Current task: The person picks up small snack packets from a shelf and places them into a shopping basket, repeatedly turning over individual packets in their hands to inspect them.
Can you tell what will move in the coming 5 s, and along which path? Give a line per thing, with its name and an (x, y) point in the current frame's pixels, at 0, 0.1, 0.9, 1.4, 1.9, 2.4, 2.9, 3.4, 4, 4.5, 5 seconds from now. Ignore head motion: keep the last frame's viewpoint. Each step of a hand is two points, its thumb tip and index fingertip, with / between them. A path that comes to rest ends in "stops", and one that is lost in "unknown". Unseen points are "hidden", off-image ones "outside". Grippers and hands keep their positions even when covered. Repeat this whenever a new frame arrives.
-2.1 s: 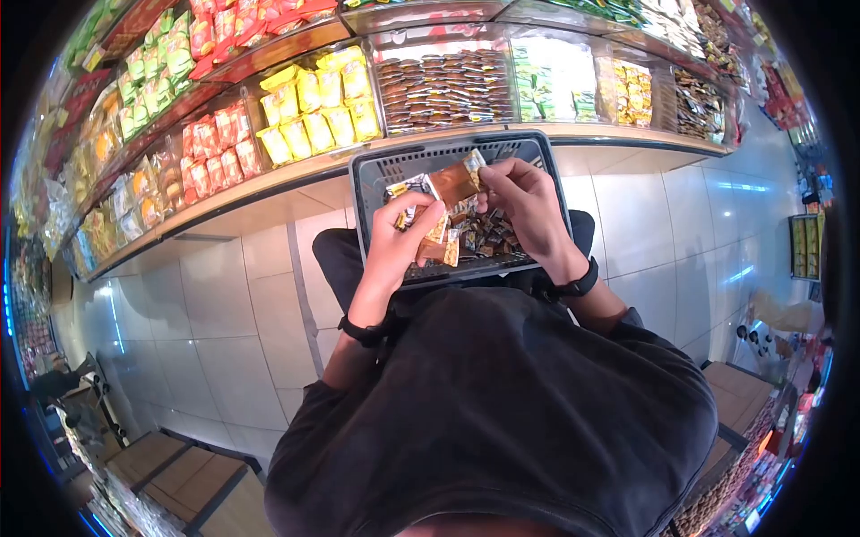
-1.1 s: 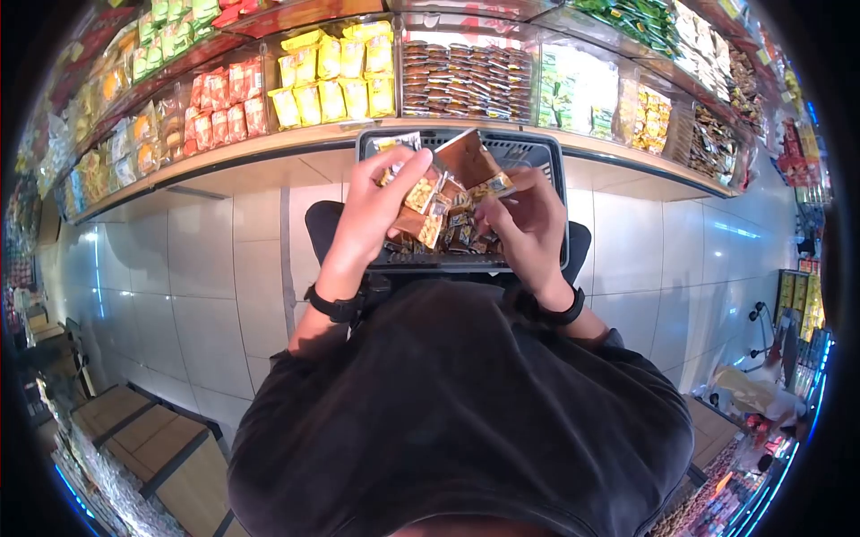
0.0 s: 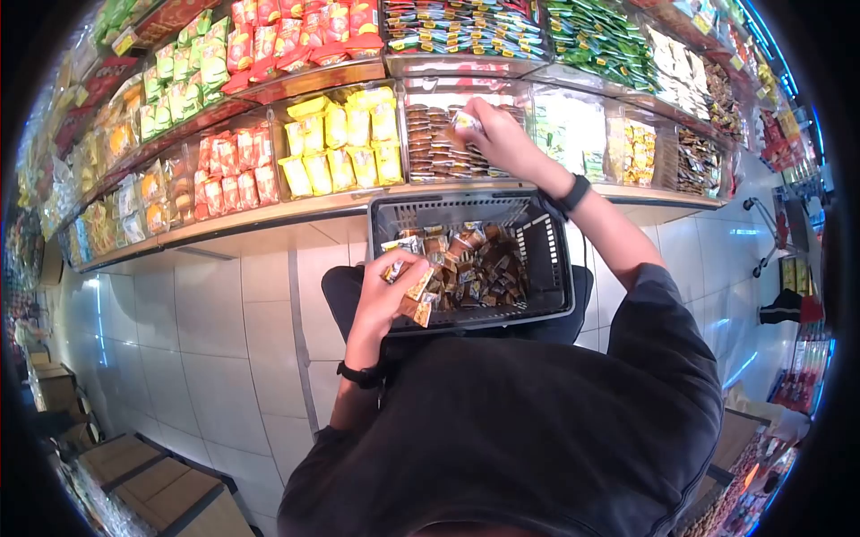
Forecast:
brown snack packet: (464, 125) (456, 103) hidden hidden hidden hidden hidden hidden hidden hidden hidden
bunch of brown snack packets: (411, 283) (412, 286) (407, 280) (403, 246) (419, 255) (432, 277) (437, 276) (442, 266) (414, 256) (390, 246) (388, 248)
brown snack packet: hidden hidden hidden (430, 263) (464, 259) (463, 280) (466, 280) (473, 258) (446, 246) (460, 89) hidden
left hand: (426, 264)/(425, 268) (425, 269)/(423, 273) (411, 259)/(415, 265) (414, 241)/(422, 239) (436, 248)/(442, 256) (456, 249)/(452, 263) (464, 245)/(464, 262) (468, 263)/(468, 256) (446, 268)/(437, 269) (414, 248)/(410, 251) (412, 248)/(410, 253)
right hand: (461, 129)/(467, 118) (455, 111)/(456, 95) (436, 106)/(431, 95) (433, 276)/(435, 271) (475, 266)/(460, 263) (488, 284)/(464, 317) (490, 289)/(461, 319) (492, 280)/(502, 286) (457, 257)/(459, 247) (471, 101)/(458, 88) (463, 108)/(449, 103)

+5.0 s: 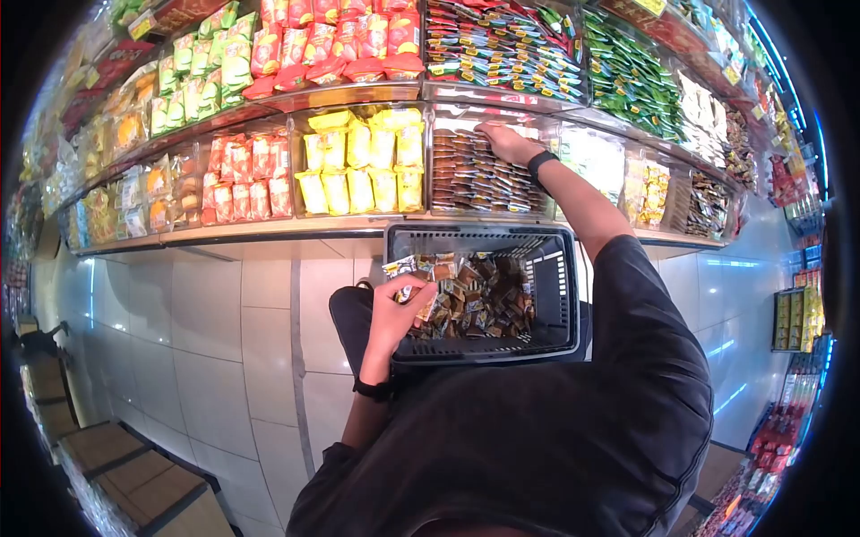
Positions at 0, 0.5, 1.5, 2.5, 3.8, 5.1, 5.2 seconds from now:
bunch of brown snack packets: (410, 285) (427, 293) (473, 285) (502, 291) (429, 283) hidden hidden
brown snack packet: hidden hidden (495, 316) (523, 328) (526, 139) hidden hidden
brown snack packet: hidden hidden hidden hidden hidden (497, 345) (514, 333)
left hand: (434, 287)/(432, 291) (438, 295)/(453, 293) (495, 289)/(486, 302) (523, 305)/(535, 294) (455, 284)/(453, 286) (506, 327)/(528, 277) (501, 327)/(524, 291)
right hand: (490, 138)/(476, 131) (491, 196)/(485, 189) (503, 325)/(495, 322) (525, 355)/(527, 358) (535, 143)/(537, 140) (514, 340)/(507, 330) (532, 318)/(524, 317)

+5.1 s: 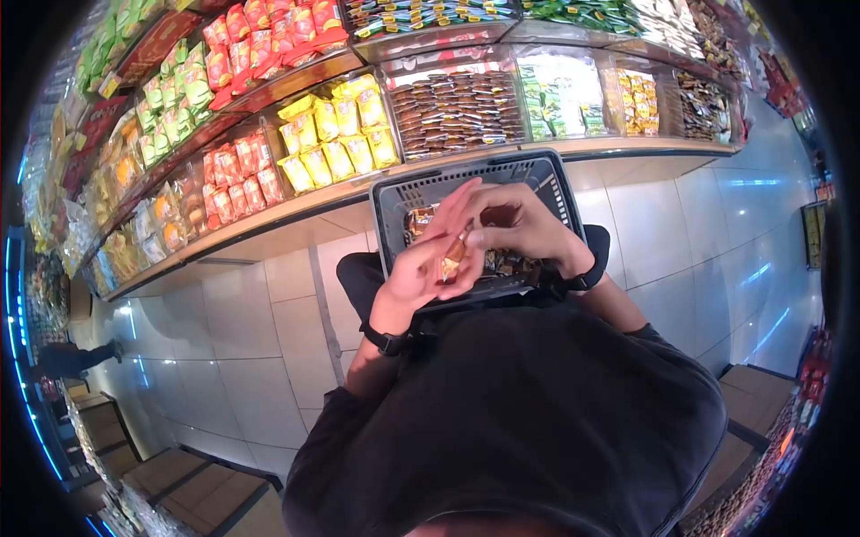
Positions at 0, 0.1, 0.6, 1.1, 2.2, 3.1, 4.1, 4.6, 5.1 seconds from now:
brown snack packet: (453, 255) (469, 240) (487, 255) (481, 252) (480, 57) hidden hidden hidden hidden
left hand: (453, 232)/(475, 181) (449, 233)/(478, 199) (487, 286)/(471, 205) (484, 284)/(469, 206) (420, 208)/(423, 200) (464, 243)/(454, 211) (457, 240)/(460, 229) (447, 243)/(454, 237) (457, 241)/(455, 246)
right hand: (469, 245)/(460, 238) (477, 216)/(473, 220) (485, 221)/(492, 233) (483, 219)/(488, 233) (494, 68)/(481, 53) (473, 246)/(465, 221) (461, 241)/(459, 239) (486, 240)/(478, 221) (490, 242)/(483, 216)

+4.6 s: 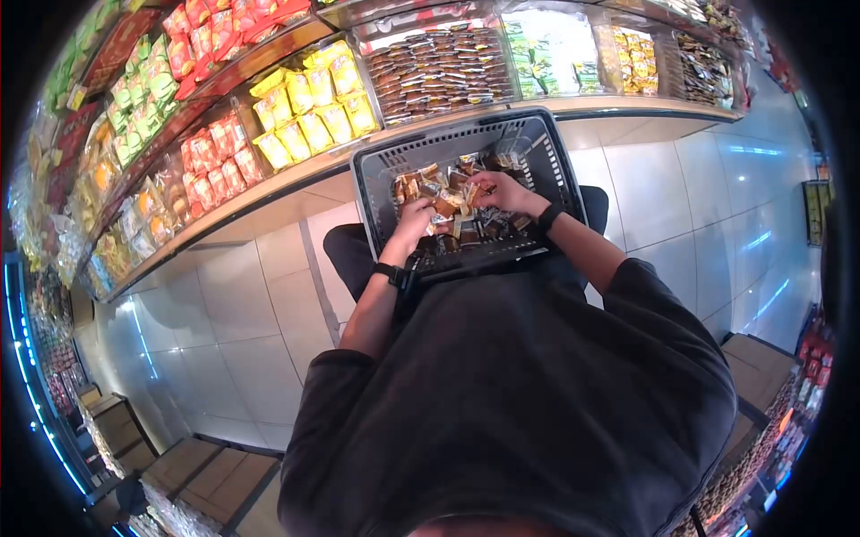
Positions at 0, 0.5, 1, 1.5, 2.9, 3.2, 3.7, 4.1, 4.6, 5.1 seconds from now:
bunch of brown snack packets: (438, 208) (437, 218) (443, 210) (422, 206) (420, 211) (407, 213) (412, 219) (402, 234) (417, 214) (416, 204)
brown snack packet: hidden hidden hidden hidden (465, 203) (460, 214) (449, 177) (452, 206) (440, 166) (458, 172)
left hand: (435, 210)/(442, 203) (445, 208)/(443, 212) (443, 187)/(451, 184) (432, 204)/(428, 195) (436, 188)/(438, 203) (430, 184)/(428, 200) (421, 177)/(430, 202) (422, 187)/(423, 211) (443, 189)/(444, 182) (446, 205)/(433, 201)
right hand: (477, 205)/(468, 185) (481, 207)/(472, 180) (473, 203)/(463, 167) (487, 177)/(490, 161) (466, 218)/(458, 163) (464, 239)/(453, 175) (477, 207)/(480, 203) (476, 243)/(473, 251) (457, 191)/(467, 183) (457, 176)/(454, 166)

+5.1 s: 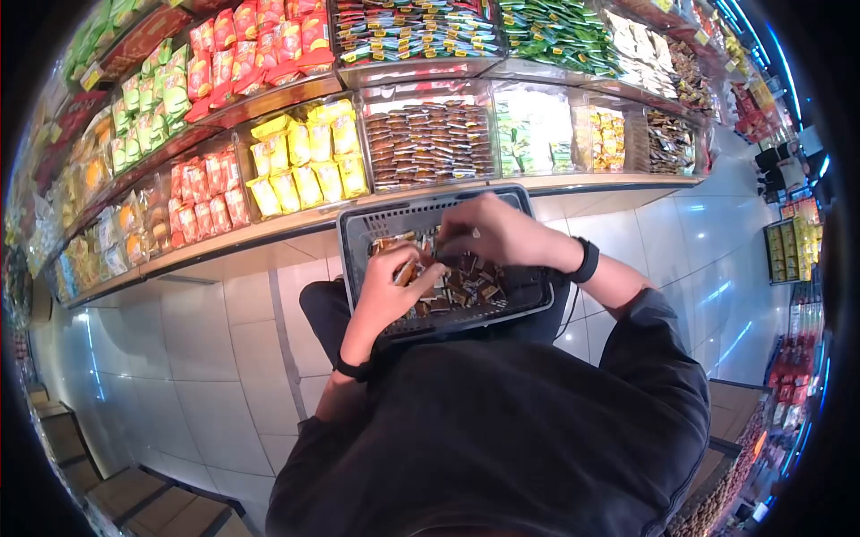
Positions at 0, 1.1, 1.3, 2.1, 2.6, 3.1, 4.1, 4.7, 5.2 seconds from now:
bunch of brown snack packets: (410, 270) (387, 268) (385, 272) (415, 312) (412, 320) (400, 313) (373, 293) (396, 282) (381, 288)
brown snack packet: (453, 244) (463, 98) hidden hidden hidden hidden hidden hidden hidden
brown snack packet: hidden hidden hidden (413, 282) (440, 270) (429, 254) (375, 104) hidden hidden
brown snack packet: hidden hidden hidden hidden hidden hidden hidden (400, 290) (417, 264)
left hand: (438, 273)/(426, 269) (405, 264)/(403, 263) (404, 266)/(402, 265) (444, 295)/(450, 280) (437, 293)/(438, 291) (417, 285)/(422, 290) (375, 269)/(386, 273) (373, 241)/(400, 247) (415, 271)/(408, 260)
right hand: (452, 248)/(450, 239) (472, 106)/(463, 100) (470, 110)/(464, 105) (425, 284)/(419, 271) (451, 249)/(453, 252) (439, 245)/(437, 245) (376, 114)/(380, 108) (396, 310)/(394, 279) (445, 270)/(444, 273)

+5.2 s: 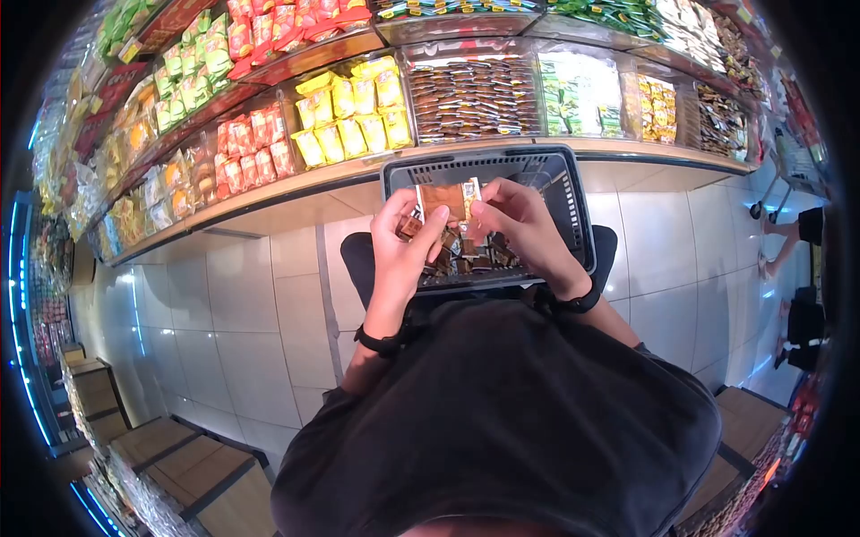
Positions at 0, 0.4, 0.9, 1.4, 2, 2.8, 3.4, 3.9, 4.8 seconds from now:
bunch of brown snack packets: (410, 224) (415, 205) (428, 214) (410, 207) (384, 212) (424, 203) (440, 202) (411, 216) (413, 172)
brown snack packet: (447, 201) (455, 218) (470, 203) (449, 181) (435, 50) hidden hidden hidden hidden
brown snack packet: hidden hidden hidden hidden hidden (439, 202) (494, 175) (427, 58) hidden
left hand: (445, 209)/(439, 198) (446, 193)/(443, 192) (466, 211)/(470, 204) (439, 204)/(434, 203) (397, 199)/(404, 202) (416, 180)/(424, 170) (430, 187)/(436, 177) (405, 201)/(413, 182) (409, 178)/(411, 184)
right hand: (475, 209)/(475, 213) (470, 234)/(476, 238) (481, 212)/(464, 217) (453, 180)/(448, 171) (452, 61)/(435, 50) (435, 218)/(438, 202) (487, 158)/(487, 163) (422, 74)/(423, 71) (444, 165)/(439, 151)

